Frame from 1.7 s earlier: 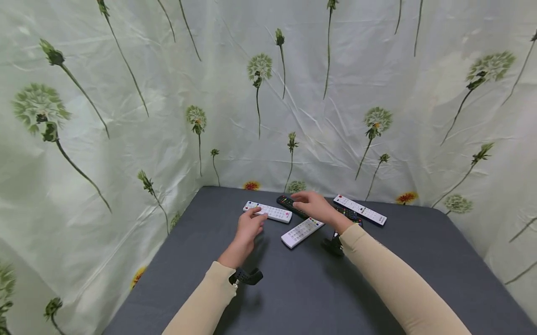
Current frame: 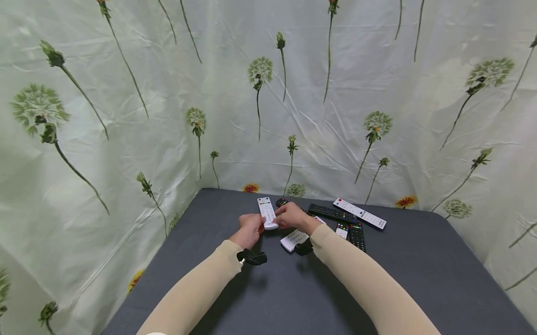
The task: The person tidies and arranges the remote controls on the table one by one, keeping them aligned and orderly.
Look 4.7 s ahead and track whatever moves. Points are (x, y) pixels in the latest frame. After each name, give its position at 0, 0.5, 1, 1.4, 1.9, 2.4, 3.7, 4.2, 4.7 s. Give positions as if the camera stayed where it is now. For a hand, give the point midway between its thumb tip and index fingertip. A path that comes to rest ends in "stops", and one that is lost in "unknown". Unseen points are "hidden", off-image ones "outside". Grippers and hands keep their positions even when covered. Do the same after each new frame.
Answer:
white remote with pink logo: (268, 213) (260, 211) (244, 223) (235, 240) (228, 249) stops
left hand: (261, 219) (251, 215) (235, 229) (224, 248) (216, 257) (215, 258) (220, 240) (252, 220) (278, 216)
right hand: (271, 219) (262, 215) (247, 229) (238, 248) (232, 255) (231, 257) (237, 249) (260, 225) (289, 217)

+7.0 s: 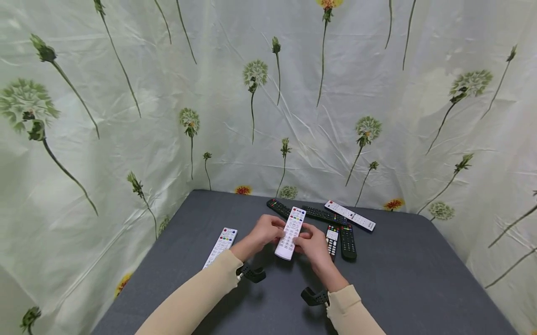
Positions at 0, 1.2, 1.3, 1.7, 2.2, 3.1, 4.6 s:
white remote with colored buttons: (291, 234) (260, 242) (258, 244) (250, 251) (246, 260) (243, 262) (245, 272)
left hand: (284, 232) (252, 241) (250, 243) (242, 250) (237, 259) (238, 259) (274, 209)
right hand: (295, 233) (264, 241) (262, 243) (254, 250) (249, 259) (247, 262) (287, 201)

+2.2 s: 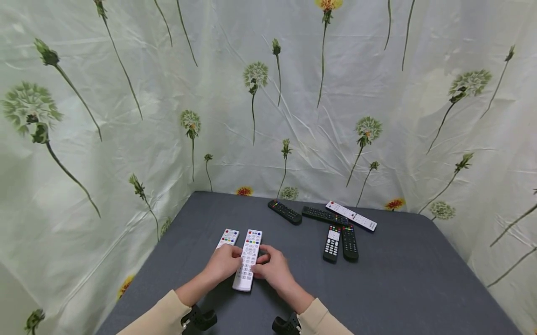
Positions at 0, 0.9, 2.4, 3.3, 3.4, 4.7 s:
left hand: (239, 259) (240, 260) (275, 210) (273, 215) (274, 216) (279, 217)
right hand: (251, 260) (249, 263) (289, 202) (288, 213) stops

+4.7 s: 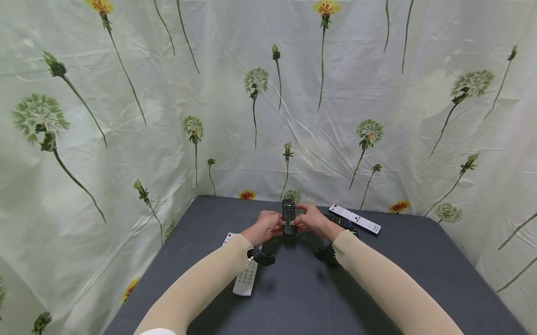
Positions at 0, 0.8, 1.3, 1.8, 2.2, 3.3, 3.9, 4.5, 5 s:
short rounded black remote: (289, 217) (286, 232) (281, 245) (278, 257) (276, 262) (276, 267) stops
left hand: (281, 220) (277, 233) (271, 241) (267, 252) (265, 253) (264, 254) (267, 251) (290, 218) (306, 211)
right hand: (291, 215) (288, 229) (285, 242) (282, 254) (280, 259) (280, 264) (282, 259) (298, 236) (313, 229)

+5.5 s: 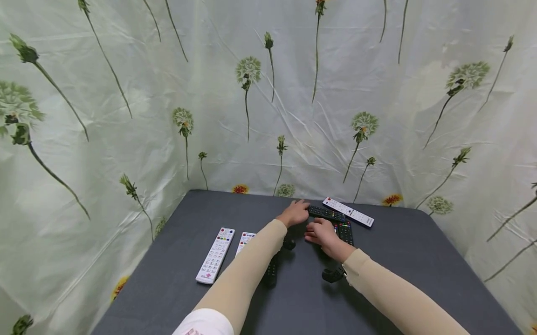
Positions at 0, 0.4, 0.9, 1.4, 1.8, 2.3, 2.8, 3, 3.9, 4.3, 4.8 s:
long black remote: (323, 214) (323, 215) (319, 216) (313, 218) (309, 214) (307, 214) (306, 221) (303, 227) (299, 250) (298, 260) (297, 260)
left hand: (306, 209) (306, 214) (305, 214) (298, 216) (301, 215) (299, 217) (297, 223) (295, 228) (289, 252) (288, 260) (286, 257)
right hand: (311, 224) (310, 224) (312, 224) (308, 226) (309, 226) (309, 224) (308, 230) (306, 234) (302, 258) (303, 266) (302, 267)

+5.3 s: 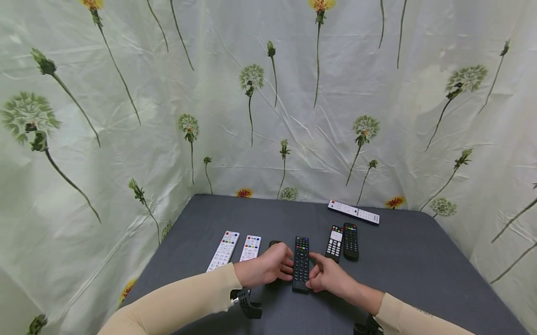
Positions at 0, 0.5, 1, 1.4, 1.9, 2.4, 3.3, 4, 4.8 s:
black remote with white buttons: (334, 243) (334, 243) (334, 243) (335, 242) (335, 240) (334, 240) (334, 235) (331, 245) (328, 264)
rounded black remote with colored buttons: (351, 241) (351, 241) (351, 241) (351, 241) (345, 222) stops
left hand: (291, 258) (292, 244) (305, 228) (316, 225) (325, 232) (325, 238) (324, 235) (320, 245) (319, 256)
right hand: (306, 271) (311, 259) (327, 242) (338, 241) (340, 242) (337, 243) (336, 239) (332, 248) (329, 265)

